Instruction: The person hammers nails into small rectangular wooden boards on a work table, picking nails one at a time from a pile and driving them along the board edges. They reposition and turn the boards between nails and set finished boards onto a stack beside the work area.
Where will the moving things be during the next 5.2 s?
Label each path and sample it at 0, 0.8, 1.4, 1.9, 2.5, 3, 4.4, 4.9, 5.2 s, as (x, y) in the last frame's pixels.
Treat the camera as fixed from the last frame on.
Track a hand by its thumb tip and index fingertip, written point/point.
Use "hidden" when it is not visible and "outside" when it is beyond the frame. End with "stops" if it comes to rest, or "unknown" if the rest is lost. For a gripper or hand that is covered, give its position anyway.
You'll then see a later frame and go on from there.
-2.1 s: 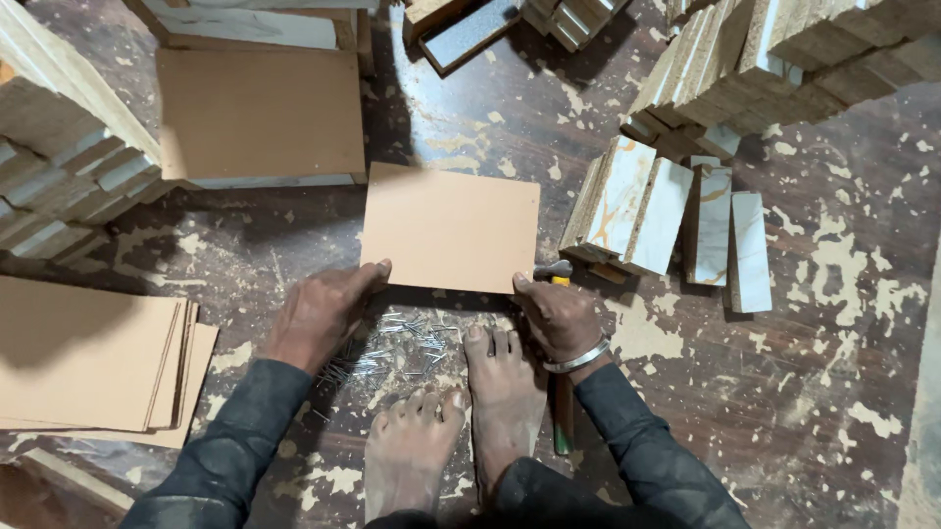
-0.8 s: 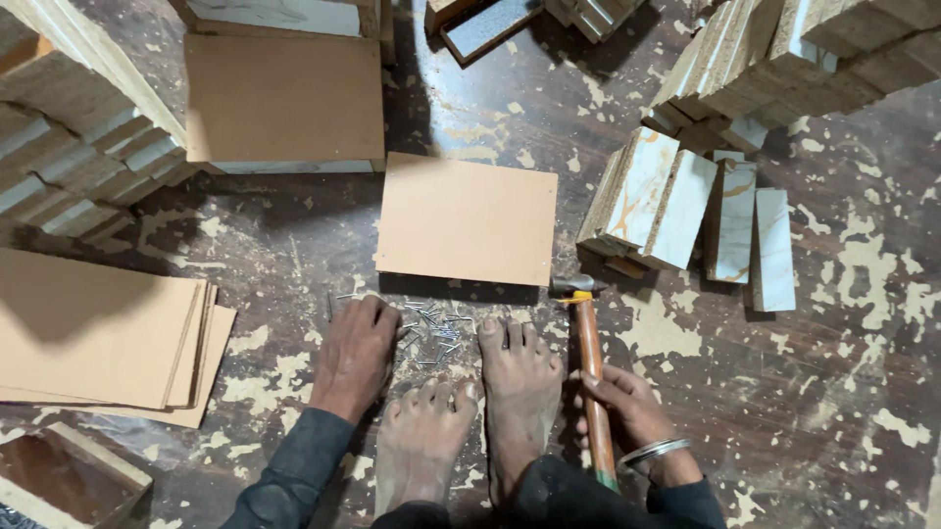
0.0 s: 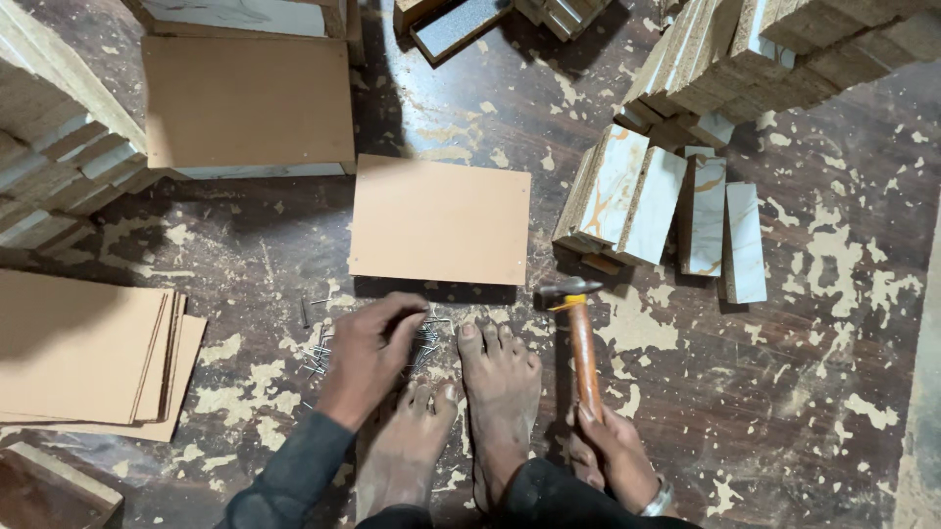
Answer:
hammer with wooden handle and yellow band: (584, 367) (563, 353) (560, 341) (599, 356) (543, 344) (572, 341) (532, 354) (526, 355) (522, 353)
small steel nail: (428, 312) (486, 279) (487, 279) (489, 280) hidden hidden hidden hidden hidden
left hand: (416, 318)/(418, 305) (481, 281)/(482, 274) (480, 279)/(481, 273) (484, 307)/(479, 233) (383, 363)/(368, 318) (358, 357)/(358, 342) (351, 354)/(349, 372) (365, 354)/(357, 366) (351, 345)/(344, 354)
right hand: (583, 416)/(570, 420) (565, 402)/(570, 392) (567, 392)/(570, 382) (577, 395)/(573, 376) (552, 380)/(565, 366) (577, 385)/(587, 377) (547, 399)/(555, 380) (544, 402)/(548, 380) (542, 404)/(547, 383)

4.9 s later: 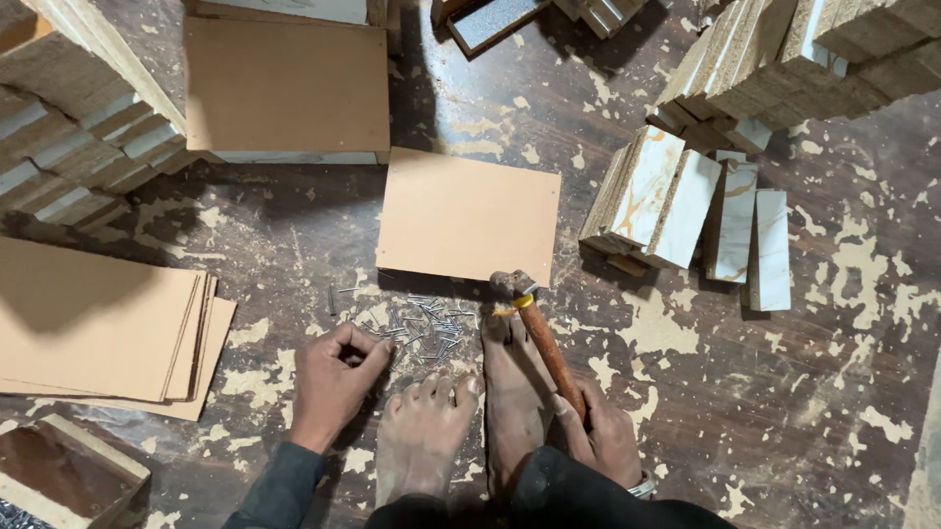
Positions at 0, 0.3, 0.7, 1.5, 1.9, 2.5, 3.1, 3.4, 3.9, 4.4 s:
hammer with wooden handle and yellow band: (548, 353) (545, 351) (537, 353) (536, 352) (533, 347) (496, 327) (503, 332) (530, 332) (497, 325) (500, 303)
small steel nail: (385, 336) (373, 329) (364, 317) (367, 301) (370, 311) (433, 267) (434, 267) (437, 266) (435, 267) hidden
left hand: (385, 344)/(376, 355) (372, 334)/(364, 343) (359, 336)/(356, 314) (353, 309)/(352, 303) (364, 325)/(370, 315) (420, 274)/(429, 260) (424, 268)/(428, 260) (425, 269)/(426, 261) (426, 288)/(412, 217) (412, 279)/(413, 222)
right hand: (560, 400)/(565, 378) (559, 401)/(563, 381) (554, 404)/(562, 383) (555, 404)/(563, 380) (558, 396)/(563, 376) (544, 375)/(547, 346) (541, 366)/(547, 349) (555, 366)/(555, 360) (539, 356)/(542, 349) (547, 347)/(555, 331)

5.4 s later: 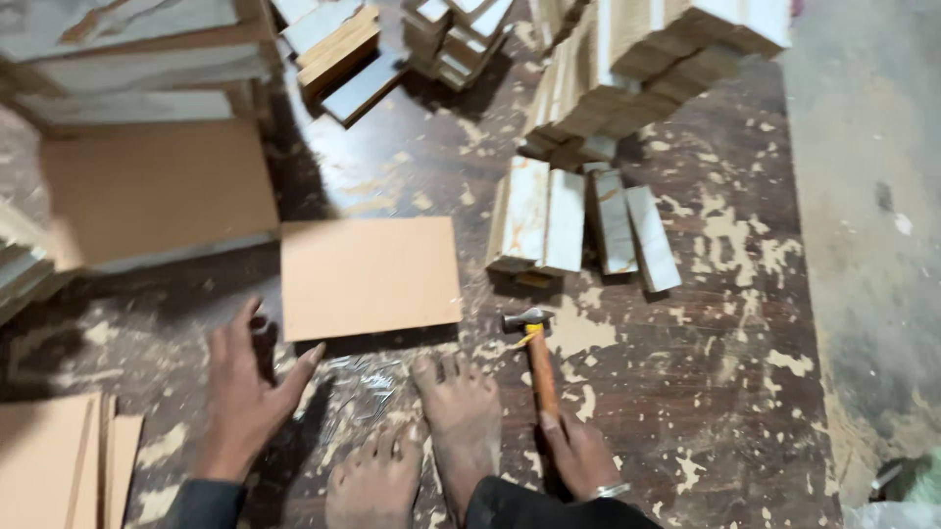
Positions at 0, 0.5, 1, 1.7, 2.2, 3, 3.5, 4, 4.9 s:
wooden box with tan panel and marble-pattern sides: (370, 278) (370, 281) (391, 313) (391, 328) (409, 359) (291, 31) outside outside hidden
hammer with wooden handle and yellow band: (543, 382) (531, 343) stops
left hand: (319, 352)/(254, 297) (329, 336)/(287, 306) (322, 337)/(302, 331) (292, 363)/(280, 348) (300, 376)/(291, 367) outside outside outside (380, 406)/(378, 385)
right hand: (549, 413)/(554, 421) (433, 340)/(449, 305) (490, 343)/(496, 348) (469, 394)/(500, 317) (491, 403)/(505, 335) (530, 81)/(525, 30) outside outside (540, 269)/(575, 248)

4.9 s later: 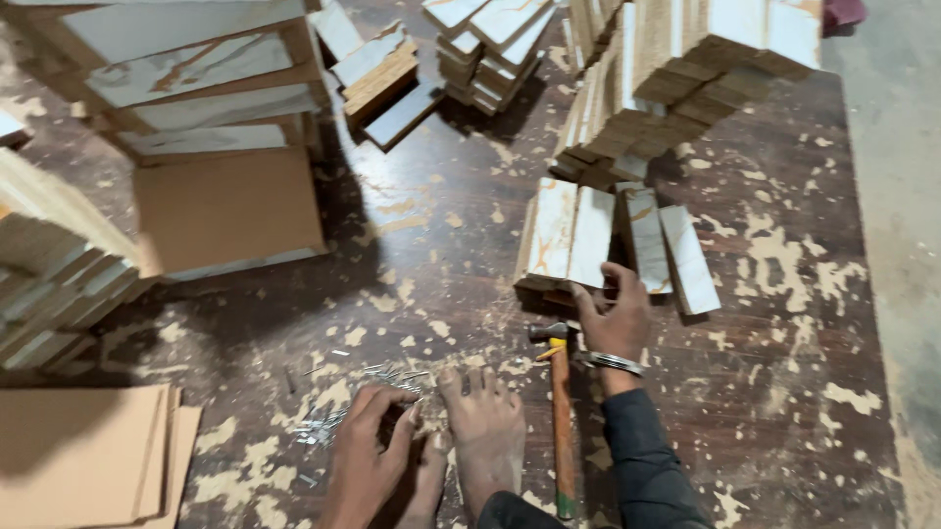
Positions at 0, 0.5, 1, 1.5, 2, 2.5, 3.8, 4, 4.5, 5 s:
marble-pattern wooden strip: (591, 237) (600, 237) (582, 289) (450, 332) (445, 332) (408, 323) (354, 351) (352, 352) (354, 356) (360, 353)
thin tan board: (71, 456) (71, 456) (71, 456) (83, 454) (41, 500) (252, 348) (327, 277) (325, 274) (333, 272) (338, 270)
left hand: (408, 414)/(407, 393) (332, 392)/(330, 376) (205, 452)/(102, 472) (178, 470)/(99, 526) outside (247, 442)/(237, 417) (333, 370)/(308, 336) (328, 366)/(305, 344) (334, 363)/(312, 340) (297, 378)/(301, 365)
right hand: (571, 287)/(607, 267) (595, 272)/(628, 264) (649, 328)/(640, 316) (530, 348)/(519, 337) (503, 362)/(505, 328) (475, 333)/(458, 303) (419, 334)/(430, 299) (414, 331)/(419, 301) (421, 324)/(422, 308) (431, 320)/(433, 312)

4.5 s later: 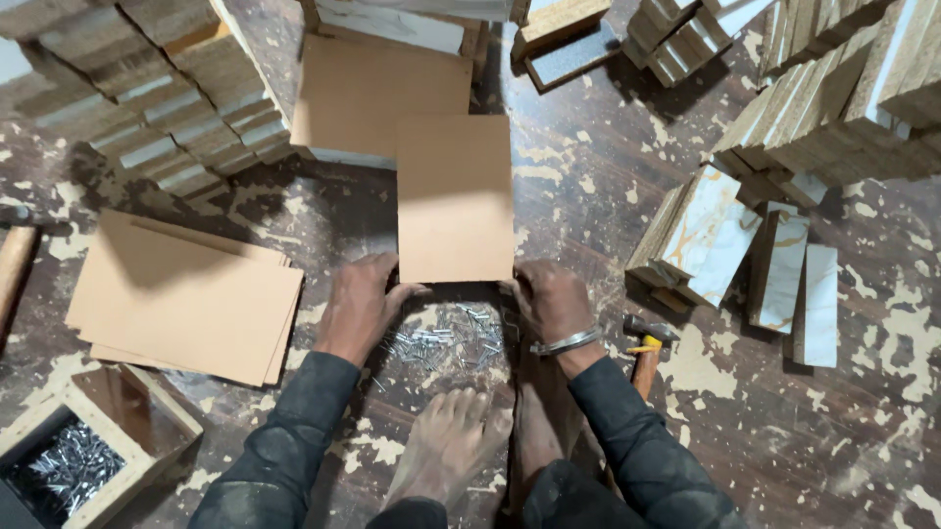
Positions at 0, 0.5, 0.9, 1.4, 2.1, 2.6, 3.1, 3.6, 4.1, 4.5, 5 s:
hammer with wooden handle and yellow band: (644, 375) (644, 375) (644, 375) (644, 375) (644, 375) (644, 375) (644, 375) (629, 401) (611, 385) (565, 327) (540, 328)
marble-pattern wooden strip: (457, 287) (459, 285) (461, 286) (441, 285) (440, 278) (436, 277) (436, 277) (436, 277) (436, 277) hidden hidden
thin tan board: (456, 198) (459, 198) (457, 197) (432, 195) (431, 187) stops
left hand: (423, 286)/(409, 258) (382, 289)/(388, 278) (377, 289)/(386, 285) (365, 301)/(368, 287) (361, 288)/(370, 278) (386, 299)/(368, 297) (427, 311)/(436, 295) (439, 330)/(443, 328) (462, 320)/(466, 311) (469, 277)/(481, 262) (475, 269)/(478, 256)
right hand: (510, 278)/(515, 263) (520, 277)/(524, 271) (520, 278)/(521, 271) (506, 277)/(503, 270) (506, 267)/(504, 261) (527, 290)/(533, 271) (633, 370)/(666, 357) (620, 414)/(658, 393) (612, 408)/(610, 355) (585, 395)/(584, 390) (567, 385)/(580, 366)

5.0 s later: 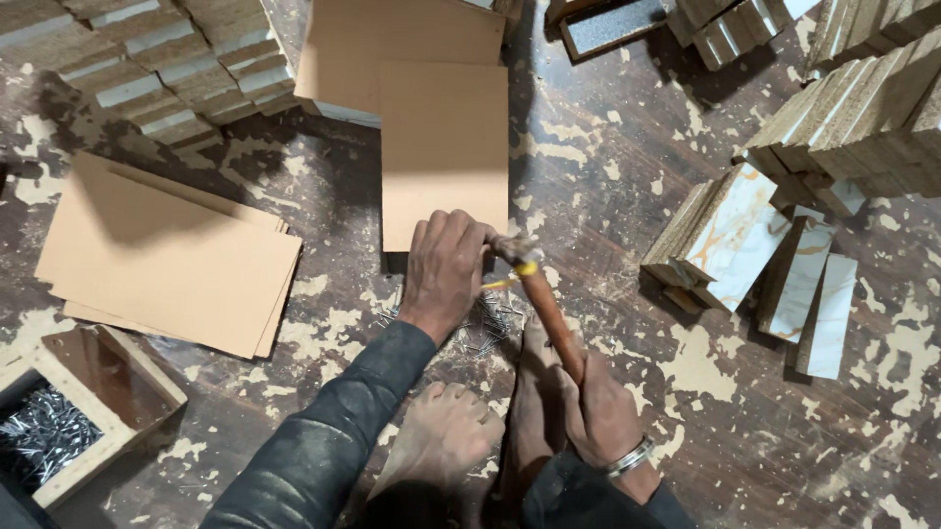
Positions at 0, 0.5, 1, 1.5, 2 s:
hammer with wooden handle and yellow band: (554, 323) (591, 309) (602, 277) stops
left hand: (484, 250)/(488, 237) (489, 249)/(492, 241) (406, 263)/(402, 221) (368, 255)/(400, 222) (365, 258)/(395, 225)
right hand: (565, 375)/(580, 357) (586, 358)/(586, 355) (541, 275)/(552, 252) (515, 251)/(521, 247) (510, 255)/(518, 251)

